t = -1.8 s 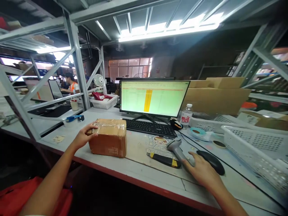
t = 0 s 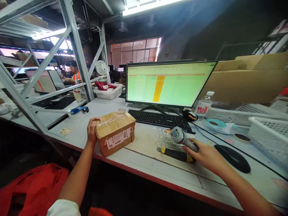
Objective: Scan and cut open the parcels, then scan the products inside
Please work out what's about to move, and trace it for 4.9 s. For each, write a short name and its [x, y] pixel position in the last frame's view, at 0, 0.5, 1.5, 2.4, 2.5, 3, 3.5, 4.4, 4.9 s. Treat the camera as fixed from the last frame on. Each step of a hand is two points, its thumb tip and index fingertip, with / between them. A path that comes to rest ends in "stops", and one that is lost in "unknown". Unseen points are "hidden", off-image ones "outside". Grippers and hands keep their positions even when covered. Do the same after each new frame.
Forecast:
brown cardboard parcel: [116, 133] [115, 132] [120, 131] [113, 126] [112, 125] [110, 134] [127, 130] [129, 130] [132, 133]
grey barcode scanner: [183, 139] [187, 142] [197, 148] stops
black and yellow utility knife: [176, 154] [176, 154] [167, 150] [164, 157] [171, 160] [164, 140] [158, 138] [141, 110] [130, 106]
left hand: [94, 122]/[98, 121] [98, 118]/[101, 118] [102, 114]/[106, 118] unknown
right hand: [184, 147]/[184, 143] [178, 129]/[177, 126] [166, 151]/[164, 150] [153, 141]/[153, 147] [160, 142]/[160, 147] [151, 128]/[156, 132] [144, 124]/[149, 129] [136, 114]/[135, 110] [118, 117]/[120, 117]

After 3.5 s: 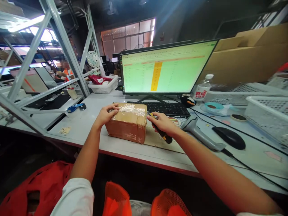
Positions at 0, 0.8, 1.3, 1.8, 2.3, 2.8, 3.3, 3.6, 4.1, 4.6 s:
brown cardboard parcel: [127, 122] [128, 122] [129, 126] [128, 124] [132, 127] [131, 124] [133, 124] [133, 124] [132, 123] [131, 122]
black and yellow utility knife: [160, 128] [139, 102] [125, 99] [164, 109] [124, 102] [171, 132] [174, 142] stops
left hand: [119, 110]/[119, 110] [134, 127]/[130, 117] [133, 126]/[129, 118] [137, 127]/[131, 118] [138, 127]/[132, 120] [140, 127]/[133, 121] [141, 126]/[133, 120] [142, 127]/[133, 120] [138, 124]/[133, 119] [133, 114]/[127, 113]
right hand: [144, 115]/[150, 119] [135, 105]/[135, 101] [117, 111]/[120, 111] [160, 110]/[165, 110] [114, 115]/[118, 112] [169, 132]/[169, 131] [132, 113]/[133, 105] [135, 96]/[138, 100] [133, 91]/[139, 95] [134, 92]/[138, 96]

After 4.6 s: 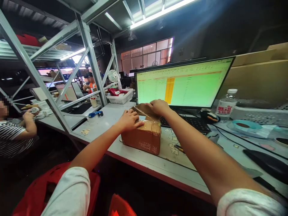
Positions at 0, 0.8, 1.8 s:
left hand: [143, 123]/[138, 121] [132, 139]/[132, 139] [118, 112]/[128, 113]
right hand: [145, 104]/[150, 107] [145, 103]/[152, 107] [175, 118]/[166, 117]

